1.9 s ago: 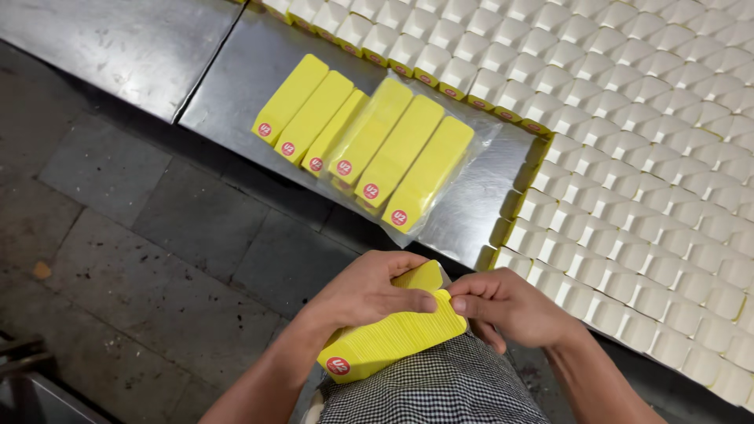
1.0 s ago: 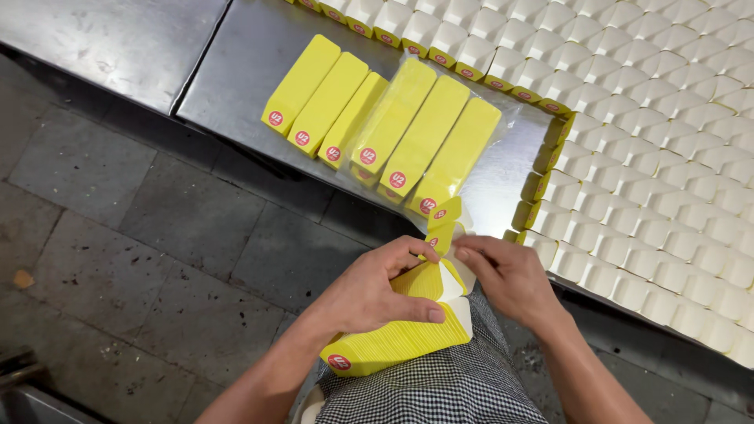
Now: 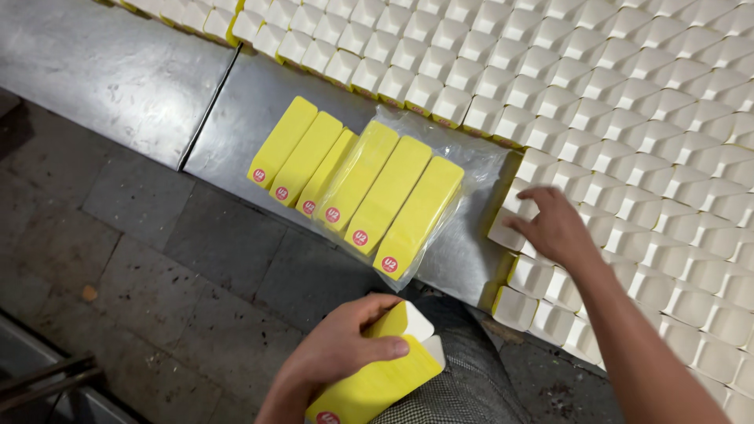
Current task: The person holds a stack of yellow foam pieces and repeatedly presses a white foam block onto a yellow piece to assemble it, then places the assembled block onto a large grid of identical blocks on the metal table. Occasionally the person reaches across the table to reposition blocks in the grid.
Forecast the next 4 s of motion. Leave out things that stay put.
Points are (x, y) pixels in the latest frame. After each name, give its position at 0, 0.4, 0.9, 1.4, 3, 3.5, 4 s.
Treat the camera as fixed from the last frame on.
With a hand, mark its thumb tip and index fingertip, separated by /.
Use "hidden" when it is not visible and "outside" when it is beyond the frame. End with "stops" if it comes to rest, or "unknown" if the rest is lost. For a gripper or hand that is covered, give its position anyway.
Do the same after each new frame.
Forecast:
stack of nested yellow paper cups: (379, 377) (348, 392) (315, 382) (305, 365) hidden hidden (289, 274)
bunch of yellow and white paper cups: (522, 200) (503, 214) (503, 214) (503, 214) hidden hidden hidden
bunch of yellow and white paper cups: hidden hidden (387, 311) (475, 285) hidden hidden hidden
left hand: (403, 348)/(407, 314) (385, 373)/(396, 336) (349, 364)/(360, 328) (342, 329)/(350, 310) unknown
right hand: (498, 223)/(513, 199) (421, 368)/(405, 365) (407, 325)/(416, 322) (470, 285)/(476, 284) unknown

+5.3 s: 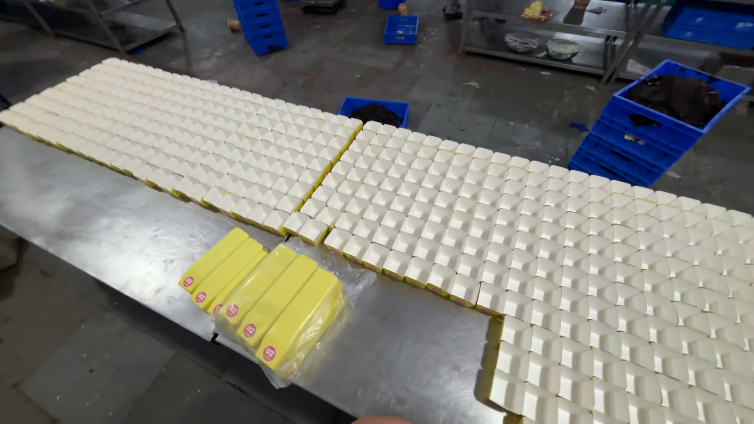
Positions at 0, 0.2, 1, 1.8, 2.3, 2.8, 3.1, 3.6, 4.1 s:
bunch of yellow and white paper cups: hidden hidden hidden hidden outside outside (486, 360) stops
right hand: (432, 392)/(428, 387) outside outside outside outside outside (484, 379)/(491, 361) outside outside

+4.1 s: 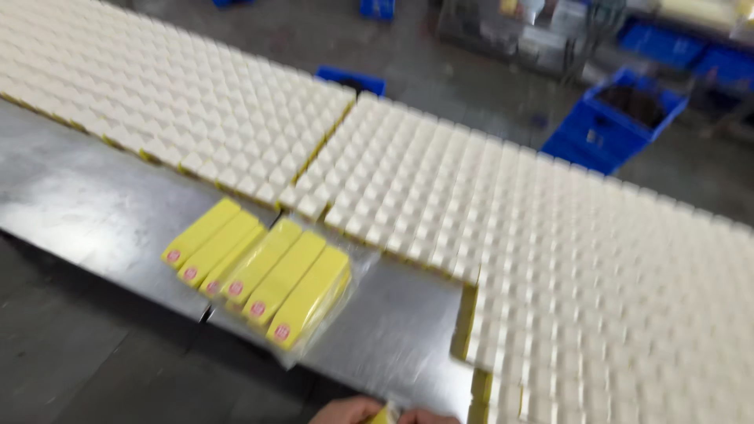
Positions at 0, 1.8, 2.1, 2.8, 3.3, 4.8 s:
bunch of yellow and white paper cups: hidden hidden (395, 359) (458, 316) stops

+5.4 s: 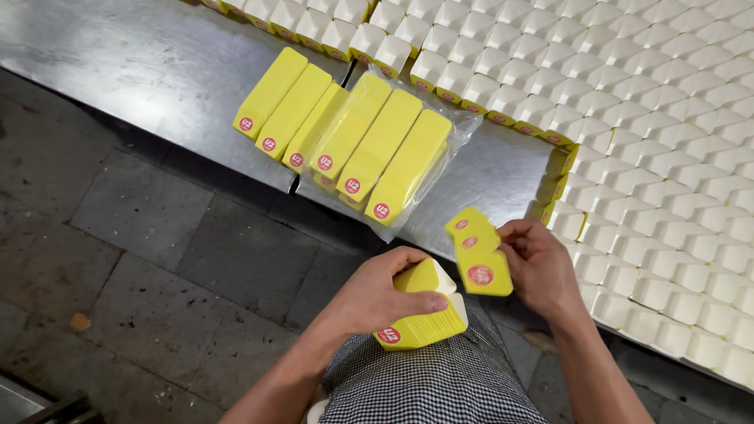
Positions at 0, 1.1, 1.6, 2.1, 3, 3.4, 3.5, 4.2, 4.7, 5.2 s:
stack of nested yellow paper cups: (421, 316) (455, 321) (433, 311) (411, 321) (429, 311) (422, 303) (421, 298) (434, 299) (424, 307) (429, 301)
bunch of yellow and white paper cups: (478, 252) (556, 174) (549, 178) (549, 178) (549, 178) (549, 178) (549, 178) (549, 178) hidden hidden
bunch of yellow and white paper cups: hidden hidden (475, 271) (484, 257) (530, 248) (530, 248) hidden hidden hidden hidden
bunch of yellow and white paper cups: hidden hidden hidden hidden hidden (455, 269) (483, 239) (455, 222) (512, 170) (516, 167)
left hand: (445, 307)/(435, 264) (472, 304)/(454, 273) (453, 296)/(438, 270) (435, 299)/(423, 278) (448, 302)/(442, 275) (439, 287)/(425, 265) (438, 283)/(424, 257) (453, 298)/(439, 252) (438, 278)/(414, 258) (447, 294)/(429, 262)
right hand: (483, 256)/(483, 249) (514, 222)/(517, 206) (496, 275)/(488, 266) (489, 260)/(494, 238) (462, 305)/(447, 310) (479, 261)/(473, 249) (486, 248)/(486, 234) (468, 257)/(462, 251) (505, 190)/(515, 172) (466, 294)/(452, 291)

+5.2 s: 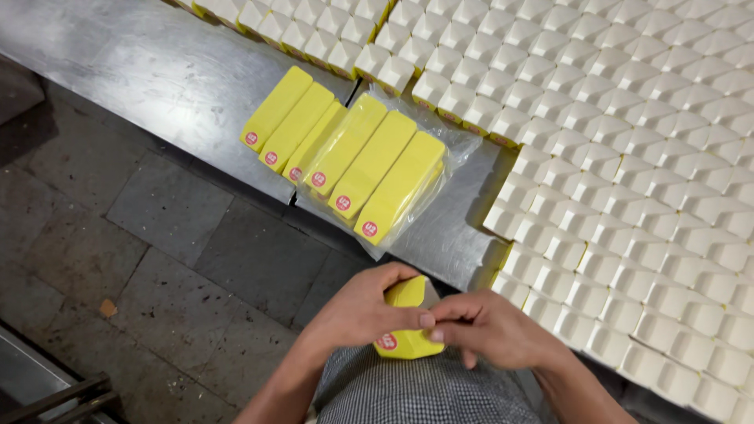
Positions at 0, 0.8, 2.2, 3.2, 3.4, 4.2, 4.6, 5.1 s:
stack of nested yellow paper cups: (409, 324) (389, 323) (349, 331) (387, 299) (381, 304) (362, 297) (337, 290) (334, 296)
bunch of yellow and white paper cups: hidden (457, 273) (473, 258) stops
bunch of yellow and white paper cups: hidden hidden (384, 274) (448, 229) (484, 180) stops
bunch of yellow and white paper cups: hidden hidden hidden hidden hidden hidden (374, 266) (442, 251)
left hand: (425, 320)/(415, 285) (407, 307)/(397, 289) (356, 325)/(361, 290) (402, 289)/(386, 240) (393, 288)/(375, 247) (370, 291)/(377, 260) (343, 287)/(356, 255) (343, 284)/(347, 265)
right hand: (449, 319)/(437, 315) (468, 273)/(477, 266) (404, 279)/(405, 269) (459, 238)/(475, 235) (474, 199)/(487, 182) (393, 302)/(380, 306) (391, 275)/(396, 269) (441, 252)/(446, 247)

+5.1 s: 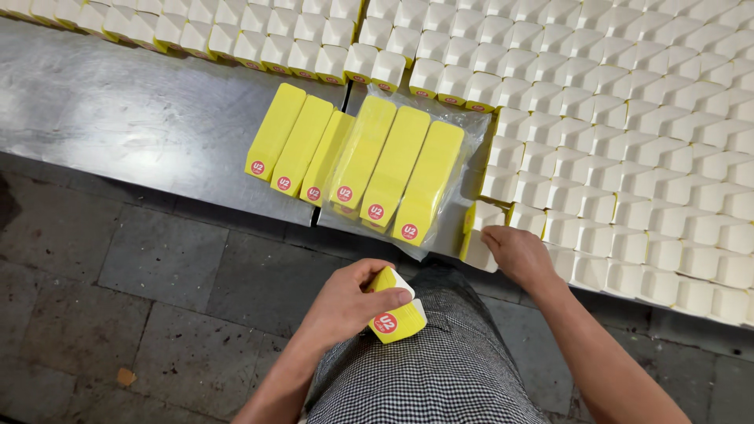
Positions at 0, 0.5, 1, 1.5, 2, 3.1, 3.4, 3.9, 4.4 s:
stack of nested yellow paper cups: (396, 309) (421, 302) (344, 279) (265, 264) (303, 266) (381, 258) (372, 268) hidden hidden
plastic bag of yellow cup stacks: (397, 171) (397, 171) (326, 160) (243, 151) stops
long yellow cup stack: (276, 130) (276, 130) (218, 116) (153, 98) stops
long yellow cup stack: (302, 144) (302, 144) (244, 133) (176, 115) stops
long yellow cup stack: (326, 158) (326, 158) (264, 147) (196, 130) (196, 130) (196, 130) (196, 130) (196, 130) hidden
bunch of yellow and white paper cups: hidden hidden hidden hidden hidden (422, 197) (473, 151) stops
bunch of yellow and white paper cups: hidden hidden hidden hidden hidden hidden hidden (408, 227) (466, 227)
left hand: (405, 294)/(396, 274) (425, 300)/(418, 268) (342, 277)/(344, 246) (261, 261)/(271, 237) (302, 267)/(309, 247) (397, 258)/(365, 218) (384, 263)/(353, 225) (408, 251)/(371, 206) (348, 240)/(335, 215)
right hand: (480, 237)/(481, 230) (449, 198)/(470, 170) (326, 175)/(366, 132) (294, 187)/(311, 183) (343, 256)/(344, 255) (432, 206)/(447, 201) (465, 177)/(475, 157) (425, 244)/(419, 234) (455, 231)/(468, 215)

